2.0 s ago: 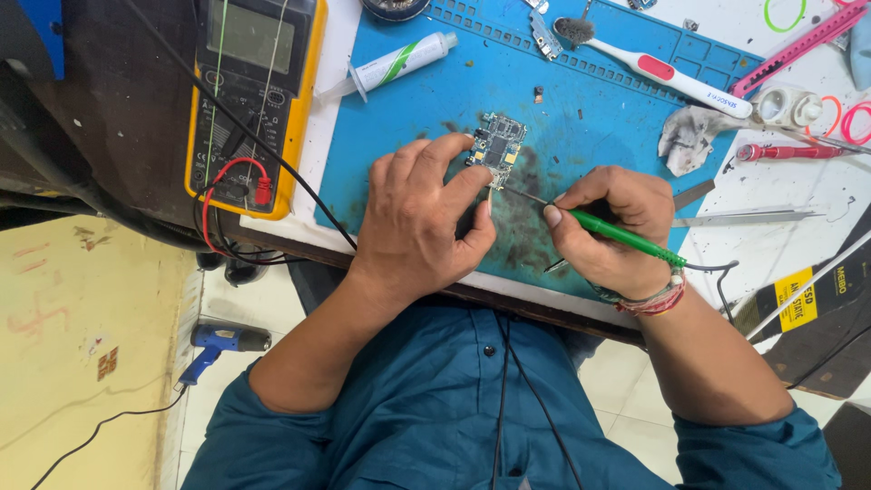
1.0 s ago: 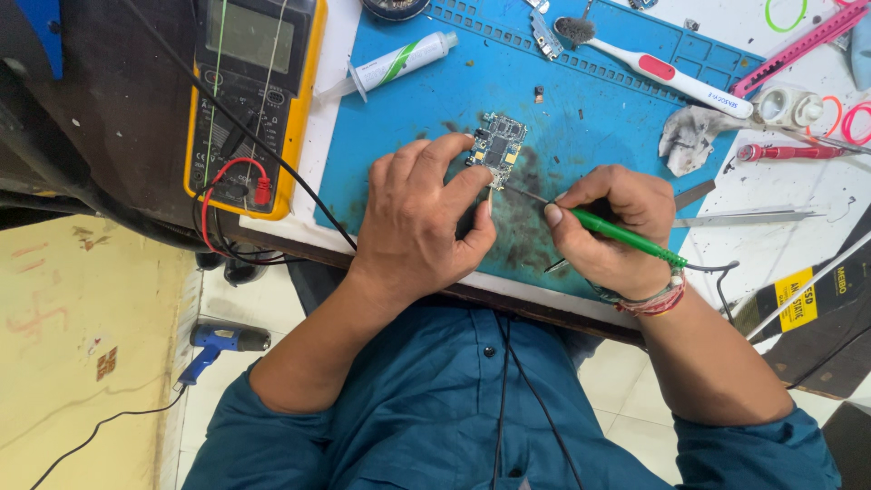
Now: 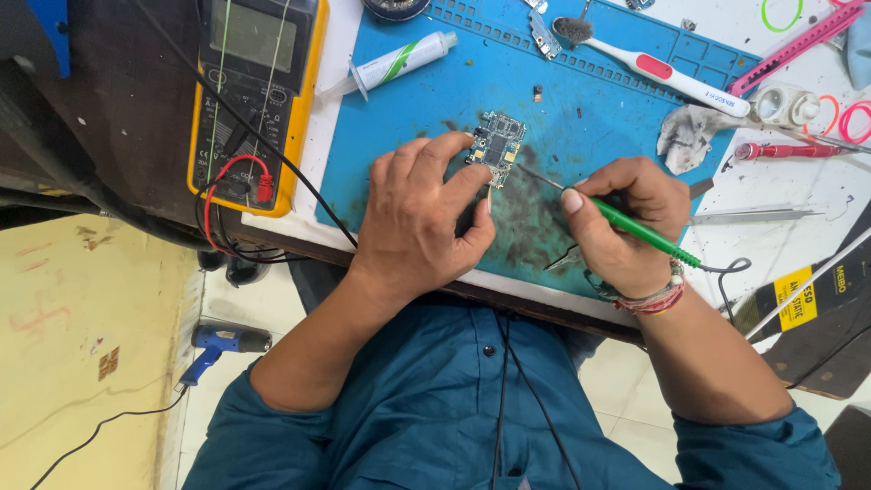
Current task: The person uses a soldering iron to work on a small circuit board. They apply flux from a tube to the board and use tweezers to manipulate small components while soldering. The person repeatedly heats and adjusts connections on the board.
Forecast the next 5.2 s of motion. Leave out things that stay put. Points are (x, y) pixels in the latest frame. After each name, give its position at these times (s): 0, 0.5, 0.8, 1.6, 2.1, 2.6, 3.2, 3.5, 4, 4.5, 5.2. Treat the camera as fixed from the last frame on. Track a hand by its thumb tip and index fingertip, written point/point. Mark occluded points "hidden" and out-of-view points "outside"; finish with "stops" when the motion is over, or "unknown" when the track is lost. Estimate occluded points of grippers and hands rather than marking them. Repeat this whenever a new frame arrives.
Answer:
green soldering iron: (612, 215) (632, 193) (650, 181) (601, 225) stops
small circuit board: (495, 147) (497, 147) (499, 148) (479, 162) stops
left hand: (483, 206)/(483, 172) (486, 207)/(497, 136) (494, 203)/(512, 112) (491, 215)/(491, 186) stops
right hand: (572, 192)/(588, 194) (601, 169)/(620, 168) (619, 159)/(639, 155) (556, 201)/(576, 202) stops

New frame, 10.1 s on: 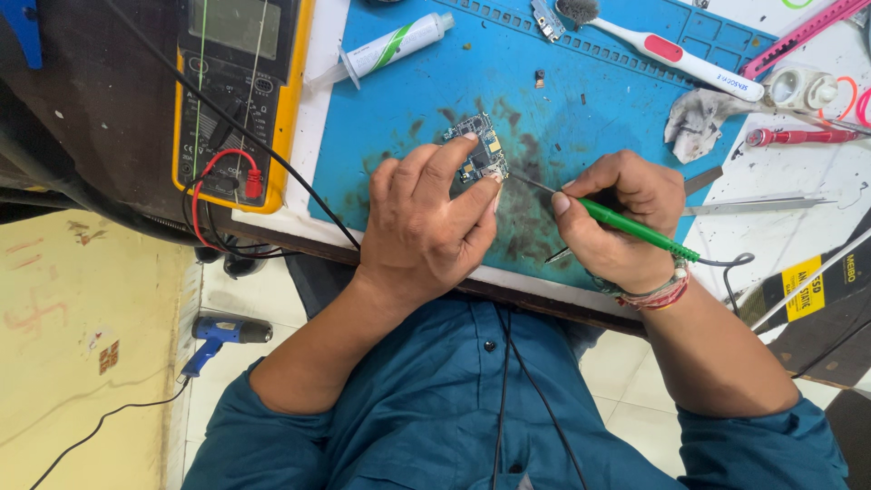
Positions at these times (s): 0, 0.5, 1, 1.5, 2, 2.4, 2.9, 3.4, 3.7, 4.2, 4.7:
green soldering iron: (606, 216) (608, 217) (710, 225) (654, 299) (655, 312) (679, 314) (639, 268) (578, 238) (575, 237) stops
left hand: (490, 203)/(493, 178) (490, 203)/(493, 179) (496, 206)/(500, 177) (559, 269)/(566, 256) (560, 271)/(570, 254) (562, 271)/(571, 257) (497, 198)/(478, 152) (488, 195)/(493, 163) stops
right hand: (559, 192)/(577, 195) (560, 193)/(580, 195) (675, 208)/(689, 204) (633, 272)/(649, 273) (642, 274)/(654, 270) (646, 277)/(663, 283) (617, 239)/(634, 237) (549, 209)/(566, 209) (547, 212)/(564, 209) stops

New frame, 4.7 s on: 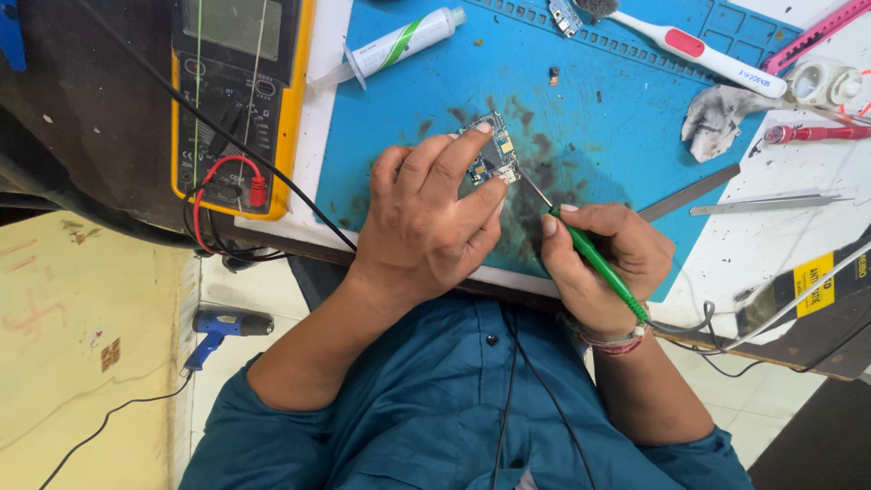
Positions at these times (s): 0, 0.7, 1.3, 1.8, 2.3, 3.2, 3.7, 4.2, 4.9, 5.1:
green soldering iron: (582, 245) (586, 247) (587, 250) (588, 249) (586, 247) (585, 245) (586, 247) (613, 242) (597, 247) (585, 260)
small circuit board: (490, 151) (490, 151) (490, 150) (490, 150) (491, 149) (491, 149) (491, 149) (495, 146) (513, 150) (512, 150)
left hand: (494, 206)/(499, 177) (494, 205)/(499, 177) (493, 204)/(499, 176) (493, 204)/(500, 176) (494, 203)/(500, 175) (495, 204)/(499, 176) (497, 204)/(501, 177) (502, 198)/(493, 130) (481, 216)/(482, 179) (485, 223)/(485, 191)
right hand: (552, 218)/(570, 217) (556, 219)/(576, 219) (558, 220)/(578, 223) (558, 219)/(579, 222) (557, 219)/(575, 220) (556, 218)/(574, 219) (559, 216)/(577, 218) (590, 212)/(608, 211) (565, 220)/(584, 215) (550, 233)/(570, 231)

